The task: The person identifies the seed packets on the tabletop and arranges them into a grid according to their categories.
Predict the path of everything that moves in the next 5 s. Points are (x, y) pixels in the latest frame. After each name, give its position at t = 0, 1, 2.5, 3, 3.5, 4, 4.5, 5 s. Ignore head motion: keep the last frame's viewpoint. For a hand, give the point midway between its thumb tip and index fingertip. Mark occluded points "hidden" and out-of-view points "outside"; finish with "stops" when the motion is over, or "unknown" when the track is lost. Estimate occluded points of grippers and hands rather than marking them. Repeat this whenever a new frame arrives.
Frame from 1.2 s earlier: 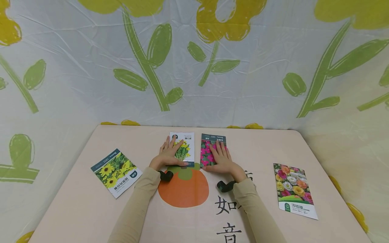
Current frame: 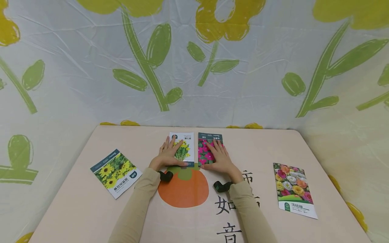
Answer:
left hand: (191, 152) (191, 152) (190, 152) (191, 151) (191, 151) (189, 148) (179, 145) (160, 154)

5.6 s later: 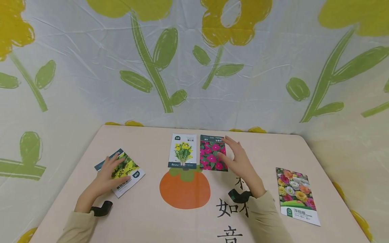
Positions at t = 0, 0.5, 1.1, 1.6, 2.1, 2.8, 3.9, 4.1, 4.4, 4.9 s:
sunflower seed packet: (120, 173) (120, 173) (120, 173) (121, 174) (122, 175) hidden (131, 185) (132, 186) (134, 186) (136, 187)
right hand: (227, 147) (265, 155) (287, 175) stops

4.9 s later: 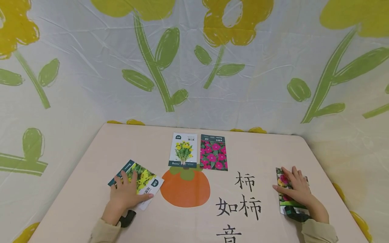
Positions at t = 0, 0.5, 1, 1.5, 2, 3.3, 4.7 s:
sunflower seed packet: (136, 185) (138, 185) (139, 185) (138, 185) (138, 185) (149, 195) (151, 195)
left hand: (149, 184) (151, 184) (147, 182) (146, 187) (147, 188) (158, 197) (166, 203)

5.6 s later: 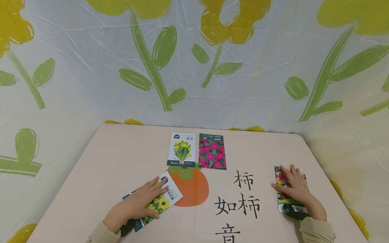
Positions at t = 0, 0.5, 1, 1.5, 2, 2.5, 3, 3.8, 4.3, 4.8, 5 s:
sunflower seed packet: (153, 200) (156, 201) (160, 202) (163, 201) (164, 200) (164, 201) (167, 200) (170, 199) (173, 197) (176, 197) (178, 197)
left hand: (171, 203) (175, 200) (180, 199) (183, 195) (181, 197) (177, 203) (179, 203) (182, 201) (185, 200) unknown

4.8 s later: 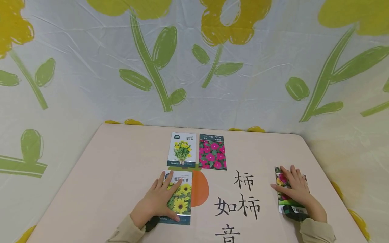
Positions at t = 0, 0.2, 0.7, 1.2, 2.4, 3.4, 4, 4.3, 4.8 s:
multicolored flower seed packet: (295, 194) (295, 194) (295, 194) (295, 194) (295, 194) (295, 195) (292, 194) (290, 194) (287, 195)
right hand: (284, 176) (284, 176) (284, 176) (284, 176) (284, 176) (294, 189) (291, 189) (289, 190) (286, 191)

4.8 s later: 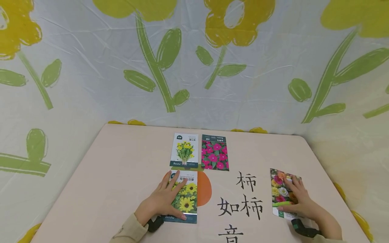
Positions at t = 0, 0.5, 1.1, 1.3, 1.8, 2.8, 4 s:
multicolored flower seed packet: (289, 196) (285, 196) (280, 197) (279, 197) (275, 197) (267, 199) (258, 200)
right hand: (288, 191) (284, 193) (280, 194) (278, 194) (274, 193) (266, 196) (258, 199)

